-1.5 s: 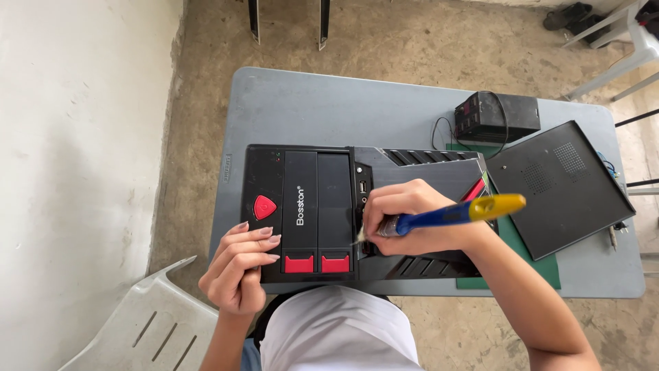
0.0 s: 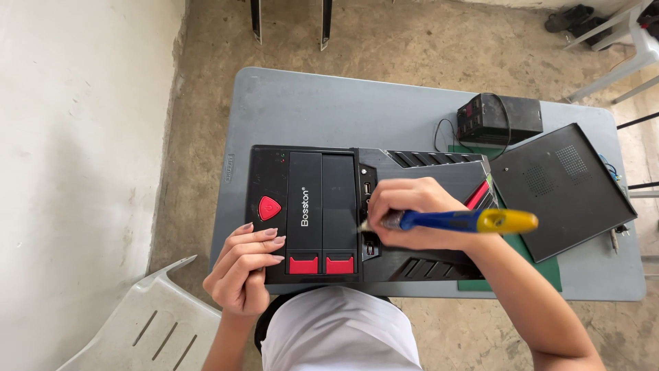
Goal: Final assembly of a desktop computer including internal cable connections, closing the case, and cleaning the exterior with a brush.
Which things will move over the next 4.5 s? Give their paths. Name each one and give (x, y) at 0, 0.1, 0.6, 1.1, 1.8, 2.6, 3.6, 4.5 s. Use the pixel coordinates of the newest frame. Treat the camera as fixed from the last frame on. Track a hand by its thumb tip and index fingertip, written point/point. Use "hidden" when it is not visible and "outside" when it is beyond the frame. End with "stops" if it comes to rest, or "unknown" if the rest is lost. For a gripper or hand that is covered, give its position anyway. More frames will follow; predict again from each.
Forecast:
paintbrush with blue and yellow handle: (445, 221) (443, 229) (460, 208) (446, 230) (450, 213) (440, 200) (417, 189) (445, 182)
right hand: (376, 228)/(379, 229) (378, 227)/(380, 231) (376, 214)/(384, 209) (379, 227)/(385, 228) (378, 214)/(379, 210) (375, 206)/(379, 204) (369, 186)/(377, 190) (380, 188)/(379, 186)

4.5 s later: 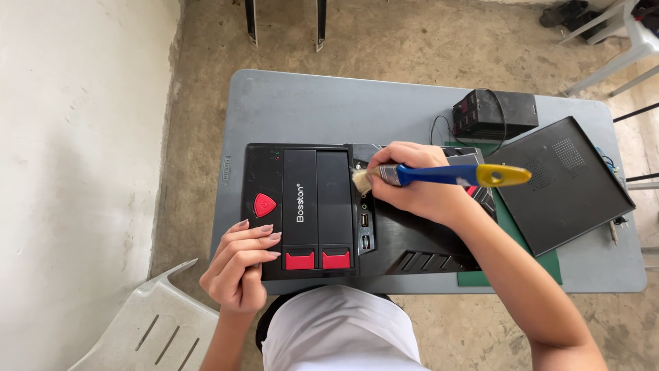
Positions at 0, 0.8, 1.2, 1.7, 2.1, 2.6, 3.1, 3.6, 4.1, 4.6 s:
paintbrush with blue and yellow handle: (438, 175) (436, 189) (447, 188) (439, 215) (447, 227) (444, 219) (473, 191) (449, 238) (442, 213) (440, 205)
right hand: (374, 182)/(373, 181) (370, 181)/(364, 181) (368, 216)/(368, 212) (364, 223)/(377, 224) (379, 204)/(372, 202) (376, 220)/(373, 221) (381, 193)/(384, 199) (377, 234)/(377, 234) (373, 230)/(378, 229) (366, 210)/(377, 209)

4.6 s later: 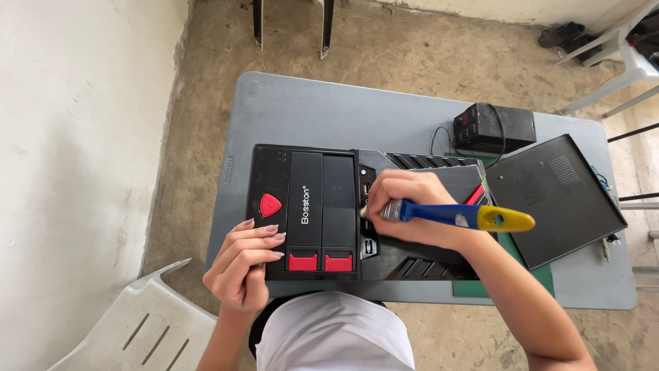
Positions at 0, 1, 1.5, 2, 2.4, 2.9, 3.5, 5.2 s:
paintbrush with blue and yellow handle: (443, 214) (448, 210) (449, 193) (445, 189) (437, 209) (433, 205) (433, 225) (458, 218)
left hand: (253, 257)/(277, 260) (252, 255)/(277, 259) (252, 255)/(277, 260) (252, 254)/(277, 259) (252, 257)/(276, 260) (252, 258)/(276, 259) (253, 259)/(277, 260) (401, 259)/(405, 259)
right hand: (370, 216)/(381, 216) (379, 209)/(384, 208) (376, 209)/(376, 207) (374, 202)/(371, 204) (377, 197)/(370, 200) (378, 197)/(370, 199) (377, 210)/(371, 216) (383, 227)/(374, 229)

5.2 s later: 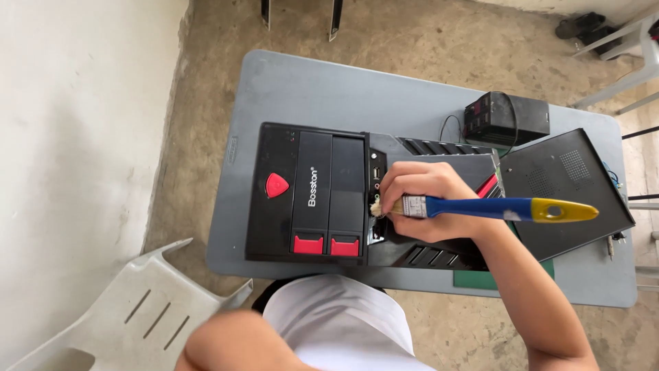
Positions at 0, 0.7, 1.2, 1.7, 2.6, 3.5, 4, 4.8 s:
paintbrush with blue and yellow handle: (476, 208) (480, 207) (480, 215) (475, 223) (461, 225) (296, 140) (346, 254) (362, 219)
left hand: (405, 248)/(410, 249) (459, 234)/(476, 234) unknown
right hand: (394, 214)/(386, 216) (392, 212)/(387, 211) (391, 213)/(390, 210) (394, 205)/(396, 204) (390, 211)/(388, 211) (401, 161)/(405, 143) (399, 161)/(402, 160) (396, 162)/(401, 163)

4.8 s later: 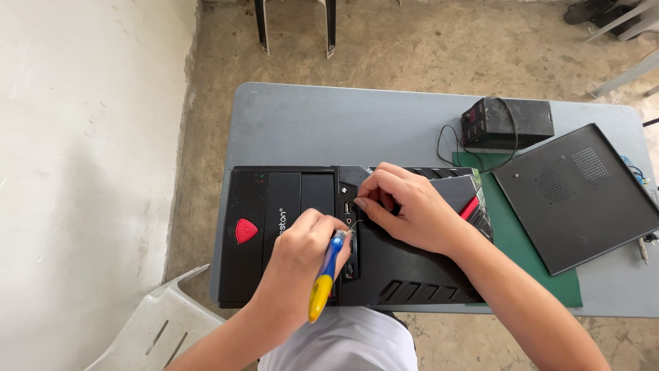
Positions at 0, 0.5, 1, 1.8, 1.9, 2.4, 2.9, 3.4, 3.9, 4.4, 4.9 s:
paintbrush with blue and yellow handle: (329, 263) (322, 247) (341, 260) (360, 224) (338, 204) (339, 170) (328, 156) (346, 171) (340, 186) (338, 179) (346, 204)
left hand: (350, 246)/(349, 243) (349, 231)/(352, 230) (328, 259)/(351, 247) (342, 226)/(341, 221) (343, 221)/(336, 217) (346, 192)/(328, 208) (345, 194)/(326, 204) (344, 181)/(329, 196) (347, 203)/(332, 211) (349, 216)/(334, 218) (349, 215)/(331, 230)
right hand: (361, 202)/(365, 202) (362, 202)/(363, 201) (362, 202)/(364, 201) (359, 202)/(365, 200) (362, 201)/(366, 200) (362, 200)/(365, 199) (364, 197)/(367, 196) (369, 184)/(368, 187) stops

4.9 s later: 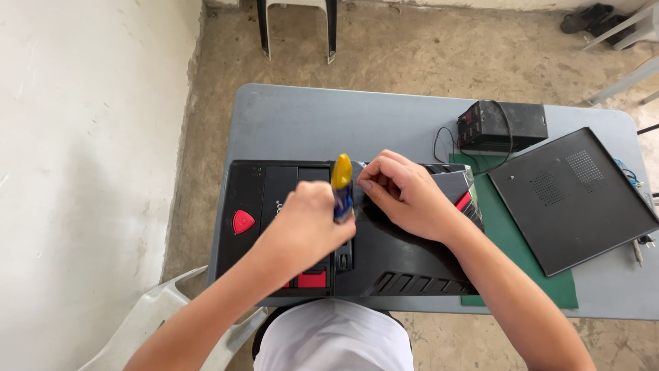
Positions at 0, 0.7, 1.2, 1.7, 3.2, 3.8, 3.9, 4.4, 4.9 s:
paintbrush with blue and yellow handle: (343, 196) (342, 208) (346, 198) (259, 226) (280, 250) (272, 262) (273, 256) (320, 256) (319, 249)
left hand: (346, 207)/(328, 221) (343, 211)/(336, 210) (343, 215)/(333, 223) (332, 207)/(341, 197) (339, 243)/(342, 240) (341, 236)/(338, 224) (342, 236)/(335, 222) (334, 232)/(331, 238) (338, 235)/(329, 242)

